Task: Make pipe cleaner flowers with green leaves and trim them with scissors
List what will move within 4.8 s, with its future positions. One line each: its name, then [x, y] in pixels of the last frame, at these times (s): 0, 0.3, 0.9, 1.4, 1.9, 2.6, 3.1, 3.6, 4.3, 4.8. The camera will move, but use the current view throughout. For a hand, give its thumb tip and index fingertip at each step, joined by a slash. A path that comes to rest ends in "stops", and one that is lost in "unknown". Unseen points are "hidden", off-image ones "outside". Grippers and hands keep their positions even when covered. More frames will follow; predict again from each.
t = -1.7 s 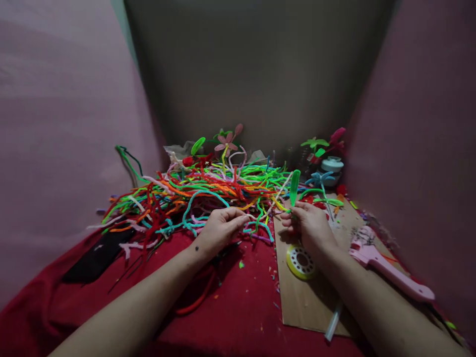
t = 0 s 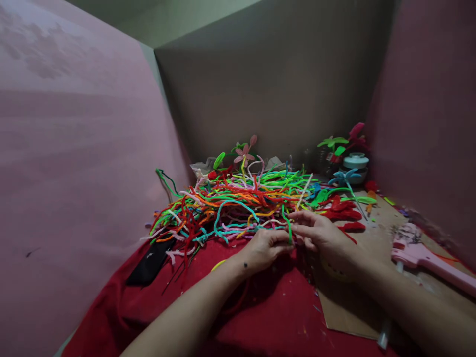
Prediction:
green pipe cleaner: [289, 228] [303, 246] [308, 268] [286, 221] [287, 220] [277, 227] [272, 262] stops
left hand: [294, 249]/[296, 253] [299, 272]/[296, 277] [303, 320]/[297, 325] [260, 218]/[256, 224] [256, 221]/[247, 227] [234, 229]/[225, 231] [228, 228]/[218, 235] [225, 202]/[226, 197] [223, 207]/[217, 198] [223, 210]/[223, 207]
right hand: [289, 226]/[290, 217] [292, 222]/[290, 219] [311, 206]/[308, 203] [328, 193]/[325, 190] [335, 187]/[335, 186] [328, 196]/[327, 194] [304, 215]/[308, 218] [295, 218]/[298, 223] [236, 200]/[233, 200] [235, 203]/[231, 202]

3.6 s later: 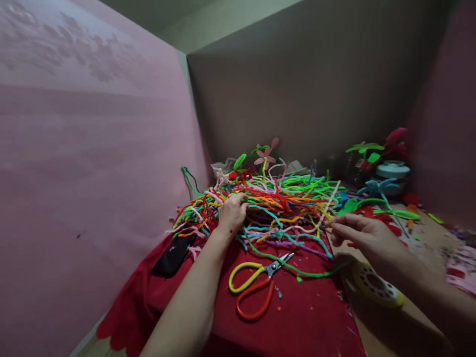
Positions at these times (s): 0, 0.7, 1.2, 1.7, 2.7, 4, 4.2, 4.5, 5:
green pipe cleaner: [294, 270] [294, 270] [294, 270] [294, 270] [294, 270] [306, 269] [293, 247] [292, 205] [311, 222]
green pipe cleaner: hidden hidden [248, 194] [251, 188] [320, 195] [336, 208] [353, 190] [338, 215] [310, 230]
left hand: [247, 202]/[248, 197] [245, 207]/[238, 198] [244, 210]/[244, 207] [259, 214]/[260, 198] [266, 206]/[272, 201] [281, 257]/[281, 263] [281, 250]/[278, 252] [278, 224]/[275, 223] [306, 233]/[301, 225]
right hand: [328, 225]/[331, 231] [258, 201]/[254, 201] [257, 204]/[252, 203] [257, 198]/[261, 201] [322, 192]/[328, 190] [335, 213]/[326, 207] [351, 199]/[348, 197] [334, 210]/[333, 210] [307, 232]/[306, 240]

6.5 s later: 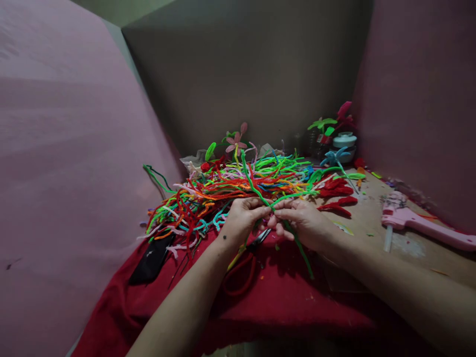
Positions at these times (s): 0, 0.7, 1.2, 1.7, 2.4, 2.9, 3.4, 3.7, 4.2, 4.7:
green pipe cleaner: [278, 200] [279, 204] [282, 201] [305, 201] [289, 196] [276, 208] [265, 215] [261, 217] [271, 208] [263, 225]
green pipe cleaner: [272, 208] [275, 216] [282, 213] [310, 207] [280, 203] [269, 209] [263, 212] [258, 214] [269, 206] [260, 221]
left hand: [274, 209]/[275, 209] [269, 214]/[271, 203] [276, 219]/[278, 207] [267, 210]/[273, 203] [277, 204]/[278, 198] [276, 212]/[280, 210] [251, 187]/[248, 198] [219, 176]/[222, 181] [269, 201]/[273, 208] [239, 183]/[241, 190]
right hand: [274, 214]/[275, 211] [271, 217]/[267, 216] [275, 221]/[272, 213] [287, 204]/[301, 215] [280, 195]/[285, 206] [269, 221]/[276, 234] [269, 215]/[268, 226] [267, 220]/[267, 231] [272, 214]/[270, 222] [267, 232]/[262, 241]

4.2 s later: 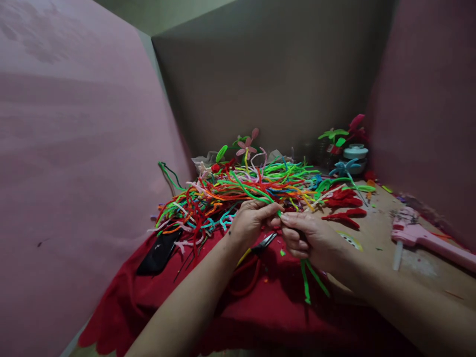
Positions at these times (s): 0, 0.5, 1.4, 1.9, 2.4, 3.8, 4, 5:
green pipe cleaner: [280, 212] [271, 228] [268, 233] [274, 225] [272, 223] [278, 222] [278, 222] [283, 224]
green pipe cleaner: [278, 210] [268, 224] [265, 229] [273, 222] [271, 220] [280, 223] stops
left hand: [279, 205]/[282, 212] [250, 186]/[252, 193] [248, 186]/[250, 191] [267, 196]/[269, 202] [264, 195]/[266, 204] [276, 203]/[274, 205] [279, 206]/[275, 210] [281, 210]/[277, 214]
right hand: [281, 218]/[279, 226] [275, 236]/[269, 244] [275, 240]/[265, 252] [277, 231]/[269, 238] [273, 240]/[278, 249] [277, 236]/[277, 235] [280, 233]/[281, 234] [281, 234]/[283, 225]

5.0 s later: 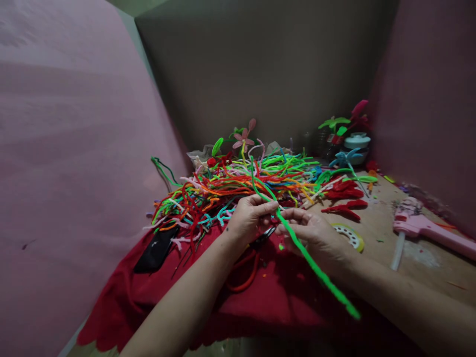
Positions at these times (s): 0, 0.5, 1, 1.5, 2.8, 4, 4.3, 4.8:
green pipe cleaner: [281, 218] [283, 215] [287, 211] [283, 212] [283, 209] [281, 214] [286, 211] [289, 212]
left hand: [279, 204]/[274, 208] [282, 207]/[278, 213] [285, 209]/[282, 213] [283, 203]/[280, 209] [281, 202]/[274, 215] [243, 179]/[237, 188] [220, 172]/[217, 177] [281, 214]/[289, 207]
right hand: [278, 229]/[281, 219] [284, 213]/[285, 221] [287, 212]/[287, 214] [288, 213]/[285, 211] [281, 212]/[284, 222] [283, 219]/[288, 230] [288, 216]/[299, 229] [282, 215]/[295, 229]

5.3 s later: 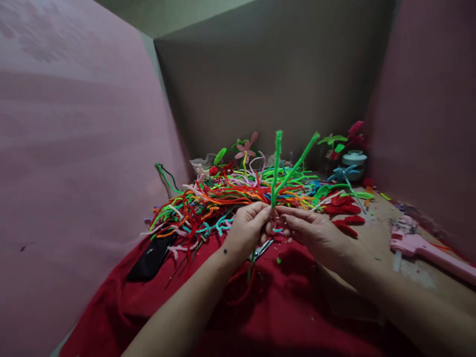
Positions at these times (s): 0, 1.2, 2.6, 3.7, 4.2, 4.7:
green pipe cleaner: [274, 202] [314, 207] [285, 227] [282, 235] [289, 228] [282, 230]
green pipe cleaner: [273, 204] [313, 211] [288, 225] [284, 232] [287, 222] [280, 224]
left hand: [275, 208]/[276, 220] [299, 275]/[293, 277] [282, 227]/[286, 223] [286, 236]/[280, 242] [283, 231]/[284, 223] [286, 232]/[282, 244]
right hand: [288, 218]/[279, 211] [309, 202]/[304, 202] [292, 232]/[304, 241] [299, 245]/[292, 255] [292, 226]/[299, 239] [297, 243]/[298, 257]

